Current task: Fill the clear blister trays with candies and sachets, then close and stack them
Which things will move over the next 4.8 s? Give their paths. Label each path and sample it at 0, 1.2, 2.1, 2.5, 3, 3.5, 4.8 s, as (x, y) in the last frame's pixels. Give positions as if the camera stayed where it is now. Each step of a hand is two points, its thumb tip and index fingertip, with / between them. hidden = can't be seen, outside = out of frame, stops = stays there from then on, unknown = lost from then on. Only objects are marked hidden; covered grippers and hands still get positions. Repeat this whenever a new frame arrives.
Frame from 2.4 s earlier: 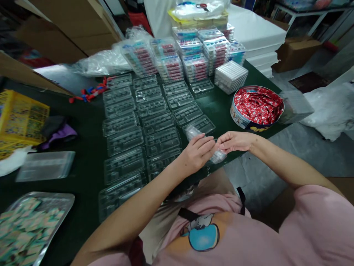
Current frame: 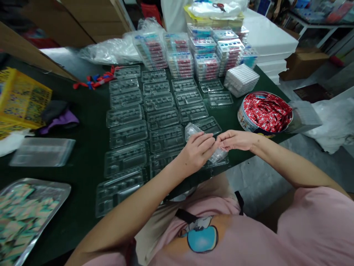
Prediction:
stack of clear blister trays: (206, 144) (204, 145) (222, 153) (222, 154) (223, 150) (234, 157) (238, 140)
left hand: (210, 150)/(221, 146) (208, 147)/(215, 143) (219, 143)/(221, 140) (217, 145)/(220, 140) (216, 141)/(215, 139) (232, 150)/(225, 150) (228, 146)/(231, 138)
right hand: (219, 147)/(219, 147) (225, 109)/(227, 107) (233, 151)/(230, 150) (277, 129)/(276, 135) (256, 148)/(253, 142) (247, 159)/(247, 155) (248, 151)/(254, 147)

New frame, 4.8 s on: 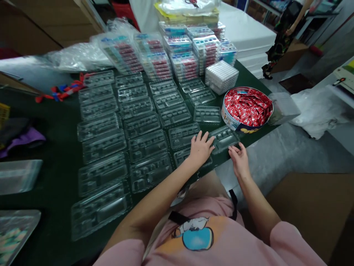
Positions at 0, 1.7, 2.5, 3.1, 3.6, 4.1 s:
handful of red sachets: hidden hidden hidden (141, 184) (68, 226) (5, 197)
left hand: (213, 146)/(215, 138) (203, 155)/(205, 143) (206, 143)/(201, 128) (124, 165)/(142, 158) (56, 209)/(59, 196) (14, 186)/(14, 176)

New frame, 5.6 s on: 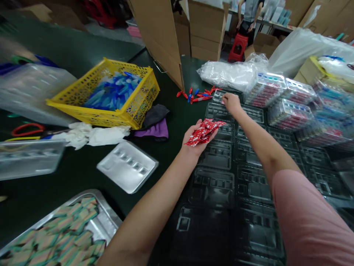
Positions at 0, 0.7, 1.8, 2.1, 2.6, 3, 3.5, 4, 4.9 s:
handful of red sachets: (204, 132) (210, 140) (215, 138) (223, 138) (224, 139) (221, 144) (215, 162) (218, 169) (208, 179)
red patterned sachet: hidden (220, 100) (224, 116) stops
red patterned sachet: hidden hidden hidden (239, 134) (253, 115) stops
red patterned sachet: hidden hidden hidden hidden hidden (232, 137) (265, 134) (254, 135) (257, 137)
left hand: (201, 126)/(199, 122) (204, 130)/(207, 130) (216, 133)/(212, 124) (223, 133)/(220, 125) (222, 135)/(220, 127) (222, 139)/(218, 131) (217, 157)/(214, 146) (219, 164)/(214, 153) (210, 176)/(205, 157)
right hand: (223, 99)/(221, 100) (226, 106)/(220, 105) (225, 132)/(223, 129) (236, 131)/(237, 133) (260, 113)/(256, 114) (234, 133)/(234, 134) (269, 132)/(271, 130) (257, 136)/(258, 135) (216, 165)/(218, 165)

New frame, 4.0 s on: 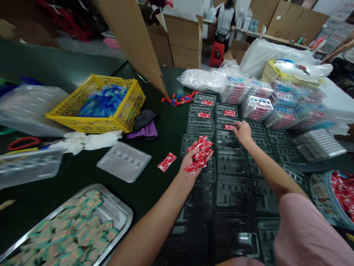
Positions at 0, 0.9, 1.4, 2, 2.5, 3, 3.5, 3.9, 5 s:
handful of red sachets: (200, 154) (192, 161) (183, 162) (193, 179) (189, 198) (187, 200) (197, 200) (207, 196) (211, 218)
red patterned sachet: hidden (197, 148) (209, 126) (207, 131) stops
red patterned sachet: hidden hidden hidden (200, 159) (205, 146) (200, 150) (205, 150) stops
red patterned sachet: hidden hidden hidden hidden hidden hidden (201, 187) (234, 151) (236, 146)
left hand: (200, 150)/(196, 143) (193, 158)/(188, 146) (184, 159)/(180, 149) (195, 175)/(193, 162) (191, 192)/(187, 179) (189, 192)/(185, 179) (195, 185)/(194, 175) (206, 182)/(206, 174) (207, 197)/(214, 194)
right hand: (231, 127)/(232, 127) (196, 149)/(199, 150) (214, 126)/(216, 126) (197, 163)/(202, 163) (207, 146)/(208, 144) (198, 159)/(198, 151) (201, 187)/(199, 184) (236, 150)/(233, 148) (210, 172)/(210, 172)

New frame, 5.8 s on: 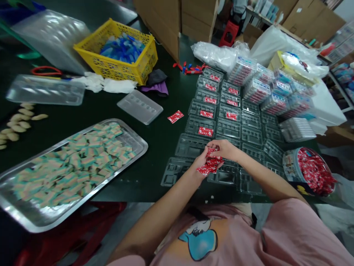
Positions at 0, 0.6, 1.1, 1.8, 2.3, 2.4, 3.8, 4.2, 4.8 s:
handful of red sachets: (211, 163) (217, 158) (209, 175) (198, 188) (220, 196) (221, 196) hidden hidden hidden
red patterned sachet: (211, 151) (230, 131) (233, 132) stops
red patterned sachet: hidden hidden (210, 164) (199, 151) stops
red patterned sachet: hidden hidden hidden (198, 186) (230, 148) stops
red patterned sachet: hidden hidden hidden hidden hidden hidden (190, 192) (211, 187) (251, 192)
left hand: (207, 146)/(216, 147) (215, 142)/(221, 142) (207, 159)/(216, 160) (195, 167)/(202, 168) (220, 176)/(225, 176) (221, 175)/(226, 175) (191, 193)/(192, 185) (196, 187)/(205, 177) (280, 181)/(284, 176)
right hand: (210, 156)/(207, 151) (231, 130)/(229, 129) (214, 160)/(209, 163) (198, 194)/(192, 186) (233, 148)/(232, 151) (231, 148)/(232, 150) (194, 187)/(192, 187) (259, 161)/(254, 155) (299, 176)/(306, 159)

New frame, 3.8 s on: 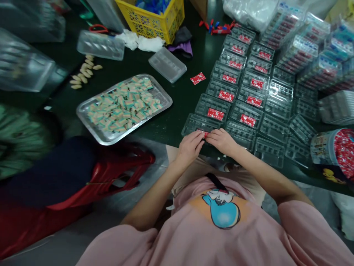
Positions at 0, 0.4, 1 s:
red patterned sachet: (205, 135) (225, 133) (266, 140)
left hand: (205, 142)/(206, 136) (210, 141)/(219, 131) (302, 149)/(309, 145)
right hand: (208, 142)/(206, 142) (282, 127)/(276, 121) (328, 159)/(345, 144)

